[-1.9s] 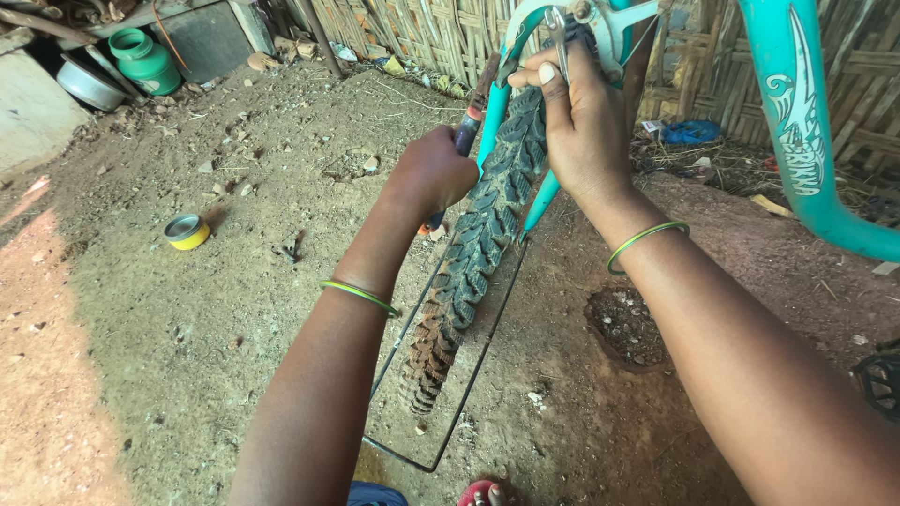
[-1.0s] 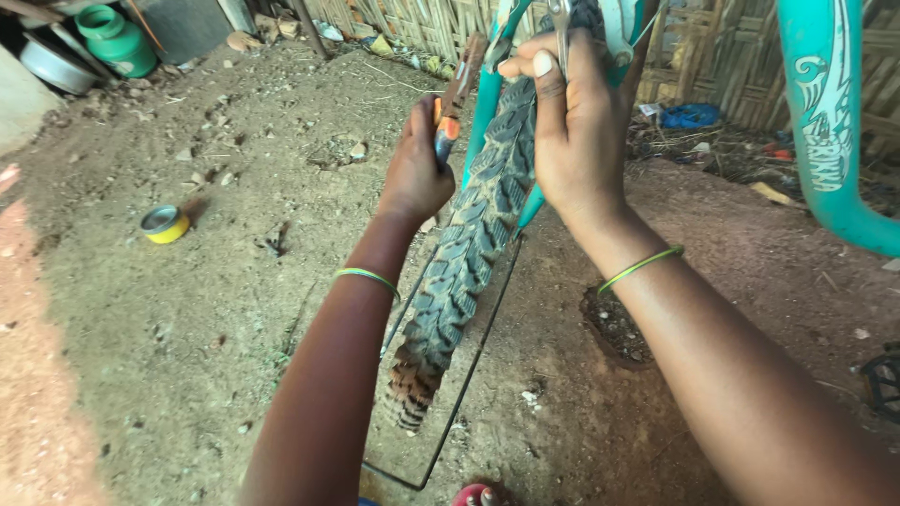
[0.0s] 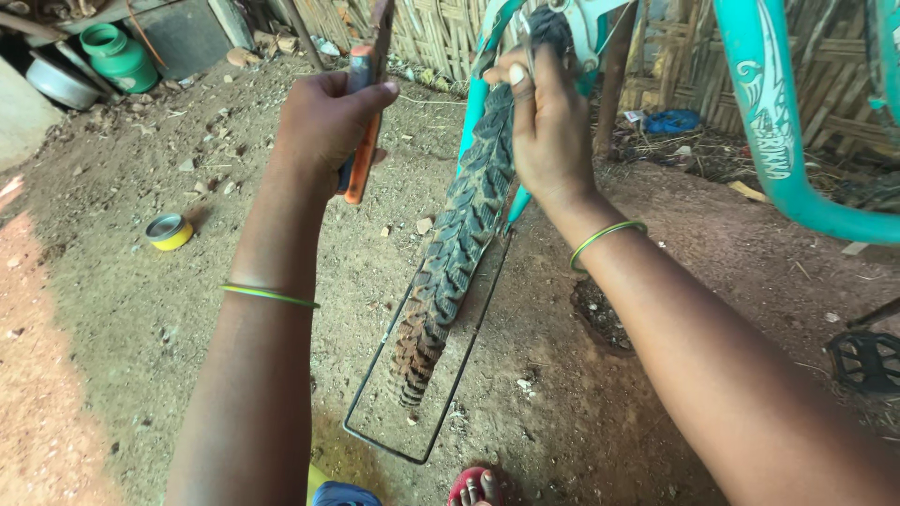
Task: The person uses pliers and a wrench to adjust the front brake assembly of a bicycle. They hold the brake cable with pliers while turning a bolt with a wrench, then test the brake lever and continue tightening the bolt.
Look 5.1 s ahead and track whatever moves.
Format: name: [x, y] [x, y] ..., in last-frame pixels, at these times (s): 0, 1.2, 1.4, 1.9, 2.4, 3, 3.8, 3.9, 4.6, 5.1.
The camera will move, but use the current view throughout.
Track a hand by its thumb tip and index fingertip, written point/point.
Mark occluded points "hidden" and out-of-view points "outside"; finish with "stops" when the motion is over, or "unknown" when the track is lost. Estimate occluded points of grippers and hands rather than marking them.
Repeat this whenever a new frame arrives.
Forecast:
pliers with orange and blue handles: [366, 84] [413, 114] [417, 109] [432, 98] [439, 84] [430, 95] [421, 97] [418, 97] [429, 91] [429, 96]
left hand: [394, 89]/[380, 102] [424, 144]/[399, 138] [426, 143]/[407, 132] [431, 140]/[415, 124] [427, 114]/[419, 114] [443, 127]/[424, 111] [431, 127]/[427, 106] [428, 128]/[427, 111] [439, 124]/[425, 101] [441, 140]/[430, 152]
right hand: [515, 61]/[507, 65] [501, 67]/[493, 71] [502, 67]/[494, 69] [500, 66]/[491, 68] [499, 66]/[489, 67] [497, 68]/[489, 67] [500, 67]/[490, 68] stops

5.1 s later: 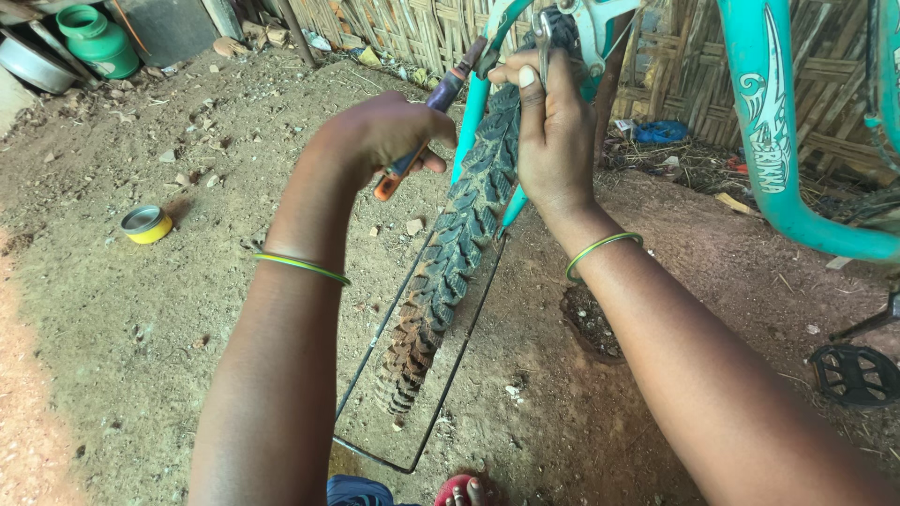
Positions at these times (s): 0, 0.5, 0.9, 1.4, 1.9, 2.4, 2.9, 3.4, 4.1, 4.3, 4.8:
pliers with orange and blue handles: [444, 93] [453, 106] [448, 124] [430, 101] [379, 61] [403, 80] [439, 72] [456, 77] [447, 104] stops
left hand: [454, 139]/[441, 150] [446, 161]/[438, 150] [445, 168]/[438, 129] [416, 138]/[409, 97] [393, 99]/[381, 89] [424, 111]/[415, 96] [455, 99]/[448, 109] [470, 109]/[454, 109] [454, 149]/[448, 158] [457, 152]/[441, 143] [462, 161]/[436, 119]

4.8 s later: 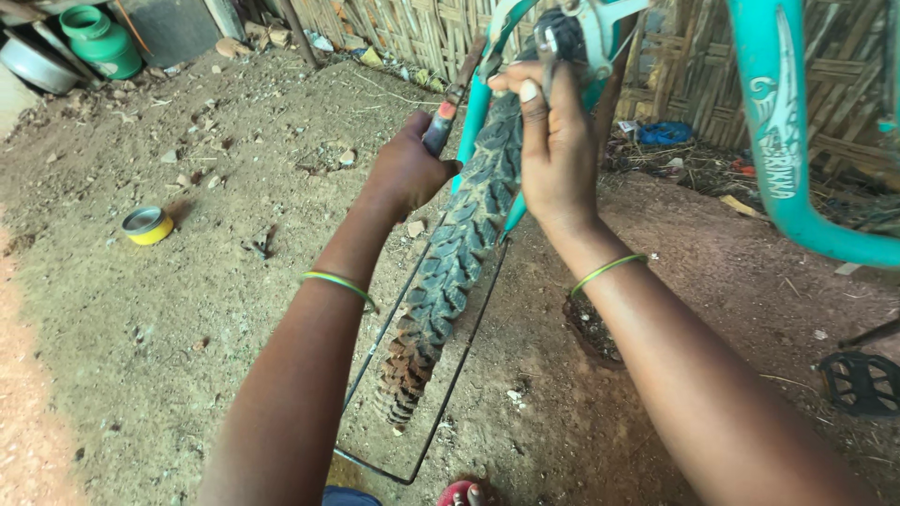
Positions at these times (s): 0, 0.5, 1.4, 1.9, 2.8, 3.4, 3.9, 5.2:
pliers with orange and blue handles: [444, 115] [430, 105] [338, 103] [401, 56] [395, 91] [449, 97] [448, 110] [429, 114]
left hand: [458, 170]/[431, 128] [423, 136]/[417, 97] [366, 109]/[355, 110] [409, 63]/[422, 69] [411, 122]/[398, 122] [451, 141]/[437, 124] [445, 163]/[437, 180] [424, 138]/[407, 112]
right hand: [526, 87]/[514, 83] [517, 81]/[505, 72] [513, 75]/[500, 72] [518, 74]/[500, 72] [513, 78]/[501, 76] [521, 73]/[503, 71] [519, 80]/[505, 72] [516, 85]/[497, 67]

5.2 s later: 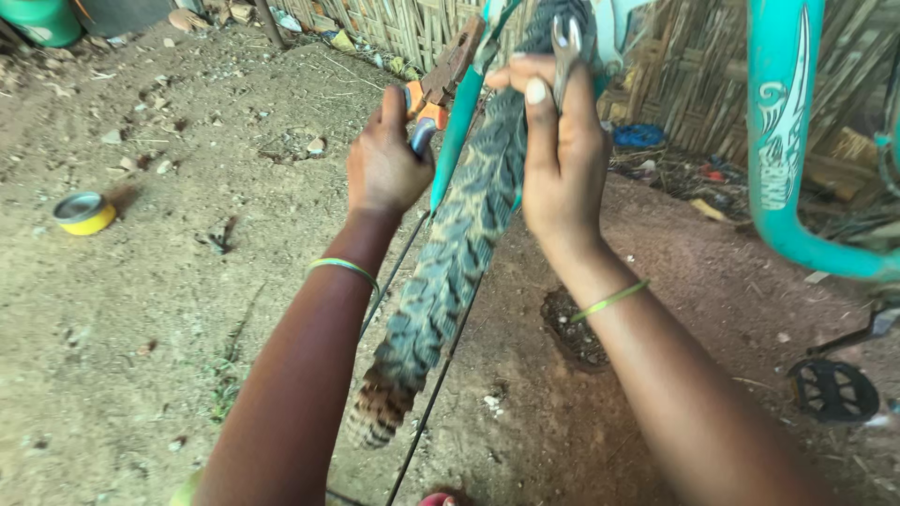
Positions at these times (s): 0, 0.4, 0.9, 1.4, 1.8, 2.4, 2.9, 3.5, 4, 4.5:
pliers with orange and blue handles: [427, 107] [346, 47] outside outside outside [496, 74] [435, 163] [450, 150] [490, 160] [482, 177]
small silver wrench: [564, 67] [557, 61] [586, 50] [731, 75] [752, 13] [641, 107] [573, 155] [634, 124] [662, 98] [623, 141]
left hand: [421, 132]/[405, 104] [330, 96]/[309, 53] outside outside outside [581, 62]/[582, 82] [477, 143]/[493, 125] [525, 177]/[481, 164] [460, 222]/[438, 83] [479, 202]/[450, 126]
right hand: [535, 82]/[513, 61] [531, 76]/[513, 61] [554, 59]/[539, 62] [739, 57]/[649, 110] [693, 60]/[679, 91] [614, 141]/[616, 94] [579, 200]/[554, 186] [645, 113]/[597, 115] [655, 117]/[656, 83] [628, 153]/[629, 126]

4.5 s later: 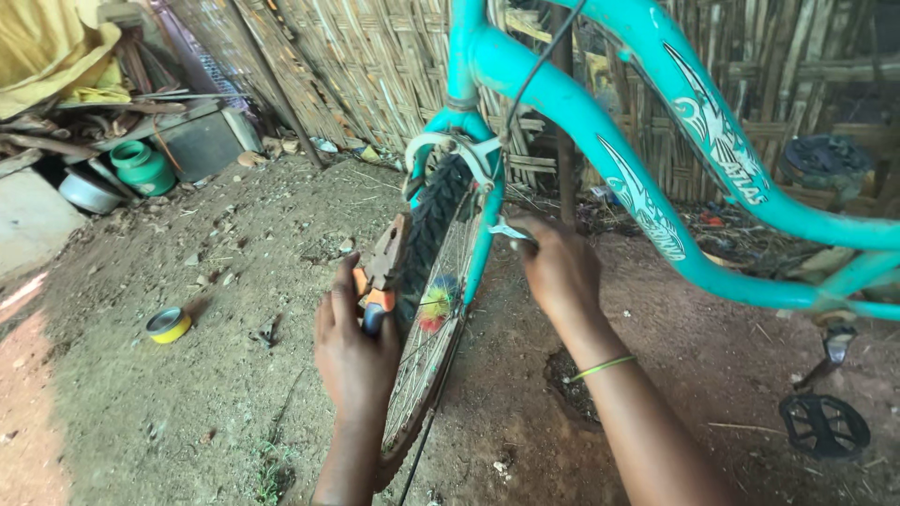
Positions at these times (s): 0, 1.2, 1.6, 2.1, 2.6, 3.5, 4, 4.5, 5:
small silver wrench: [512, 233] [472, 231] [470, 234] [483, 235] [502, 230] [502, 250] [487, 237] [477, 231] [475, 225]
left hand: [383, 301]/[344, 254] [371, 313]/[347, 261] [370, 316]/[348, 256] [372, 319]/[347, 258] [364, 319]/[335, 262] [373, 322]/[338, 266] stops
right hand: [518, 243]/[514, 222] [458, 252]/[465, 223] [458, 253]/[465, 224] [484, 217]/[467, 228] [491, 228]/[482, 220] [506, 276]/[499, 242] [484, 257]/[489, 226] [474, 250]/[483, 223] [473, 245]/[476, 225]

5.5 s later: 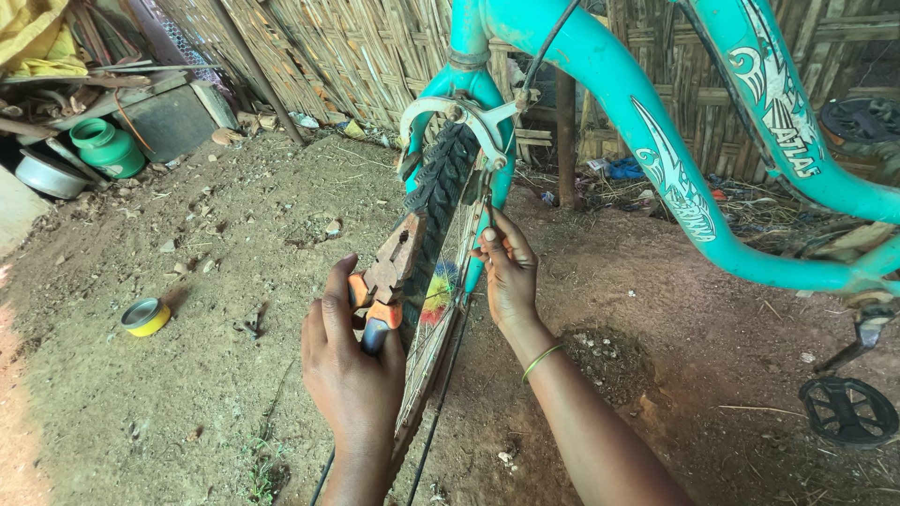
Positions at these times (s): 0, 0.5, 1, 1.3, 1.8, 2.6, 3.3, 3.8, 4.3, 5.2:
small silver wrench: [488, 211] [487, 207] [489, 199] [491, 203] [491, 206] [509, 234] [520, 197] [517, 192] [513, 194] [510, 205]
right hand: [487, 233]/[488, 210] [487, 226]/[490, 204] [488, 222]/[489, 200] [489, 215]/[488, 199] [494, 215]/[497, 224] [510, 240]/[492, 238] [536, 218]/[519, 190] [533, 214]/[510, 187] [517, 204]/[506, 184] [498, 228]/[505, 191]

